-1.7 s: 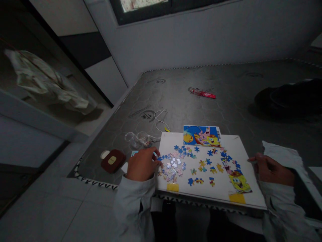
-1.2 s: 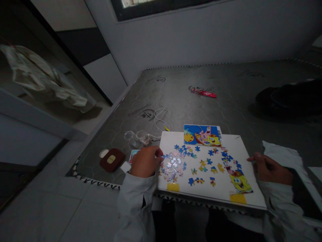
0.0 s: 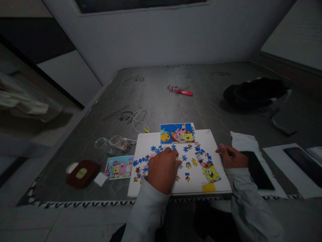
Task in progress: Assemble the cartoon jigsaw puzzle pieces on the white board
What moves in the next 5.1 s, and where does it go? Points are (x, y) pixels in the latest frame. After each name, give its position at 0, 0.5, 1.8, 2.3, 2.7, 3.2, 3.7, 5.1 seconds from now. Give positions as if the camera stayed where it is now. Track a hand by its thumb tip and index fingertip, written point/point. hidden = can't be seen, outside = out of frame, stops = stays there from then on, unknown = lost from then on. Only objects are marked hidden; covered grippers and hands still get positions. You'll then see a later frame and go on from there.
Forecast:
left hand: (179, 162)/(177, 158) (179, 162)/(177, 159) (190, 168)/(187, 162) (187, 168)/(187, 166) (186, 168)/(187, 168) (188, 169)/(187, 168) (187, 170)/(186, 168) (151, 163)/(152, 160)

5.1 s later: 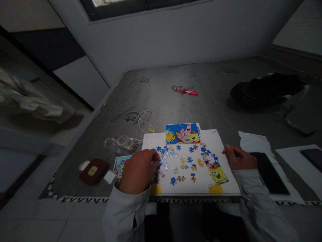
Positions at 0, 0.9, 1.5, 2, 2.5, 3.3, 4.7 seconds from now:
dark blue puzzle piece: hidden (160, 163) (162, 164) (163, 165) (158, 154) stops
left hand: (156, 163)/(157, 160) (159, 165)/(158, 162) (159, 166)/(160, 162) (159, 165)/(160, 164) (157, 160)/(159, 154) stops

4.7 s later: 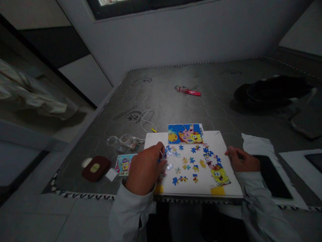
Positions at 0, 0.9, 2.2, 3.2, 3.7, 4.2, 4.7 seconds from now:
dark blue puzzle piece: (162, 155) (163, 151) (163, 147) (164, 149) (165, 151) hidden hidden
left hand: (163, 162)/(162, 155) (162, 154)/(163, 150) (162, 150)/(163, 146) (164, 152)/(165, 150) (165, 155)/(166, 151) (164, 157)/(170, 156) (159, 166)/(170, 159)

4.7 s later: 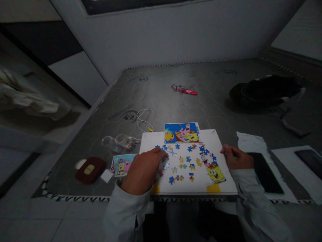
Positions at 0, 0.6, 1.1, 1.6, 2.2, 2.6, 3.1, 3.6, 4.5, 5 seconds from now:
left hand: (155, 166)/(167, 158) (155, 156)/(160, 156) (162, 159)/(165, 160) (162, 159)/(165, 159) (168, 169)/(170, 162) (172, 176)/(175, 168) (169, 173)/(174, 170) (168, 173)/(172, 172) (169, 166)/(172, 165) (172, 171)/(174, 168)

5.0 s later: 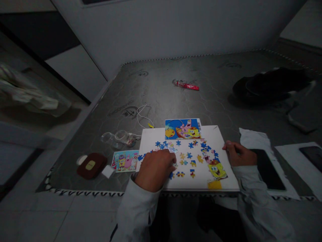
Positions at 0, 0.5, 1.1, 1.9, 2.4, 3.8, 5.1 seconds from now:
left hand: (172, 168)/(174, 164) (172, 168)/(173, 165) (167, 166)/(170, 163) (167, 176)/(169, 172) (166, 178)/(172, 173) (169, 167)/(172, 161) (169, 152)/(171, 149)

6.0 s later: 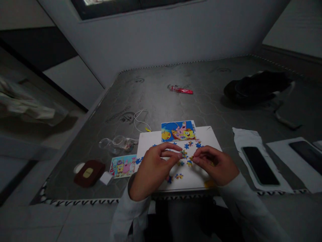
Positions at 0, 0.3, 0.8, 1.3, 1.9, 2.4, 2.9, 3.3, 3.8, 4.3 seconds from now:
yellow and blue puzzle piece: (190, 160) (191, 158) (191, 159) (190, 164) (191, 178) stops
greenish multicolored puzzle piece: (184, 154) (186, 156) (187, 157) (179, 154) (165, 149) (160, 149) (158, 148) (159, 147) (159, 148) (166, 149)
left hand: (182, 154)/(181, 152) (187, 156)/(184, 156) (189, 158)/(185, 157) (181, 154)/(177, 153) (167, 148)/(164, 147) (162, 150)/(159, 148) (158, 149)/(158, 145) (159, 149)/(159, 146) (160, 148)/(159, 149) (166, 151)/(165, 152)
right hand: (191, 158)/(193, 157) (193, 157)/(194, 155) (192, 158)/(193, 157) (191, 165)/(191, 164) (190, 172)/(191, 172) (181, 159)/(182, 154) (184, 155)/(183, 155) (190, 155)/(189, 154) (201, 154)/(200, 153) (197, 159)/(194, 153)

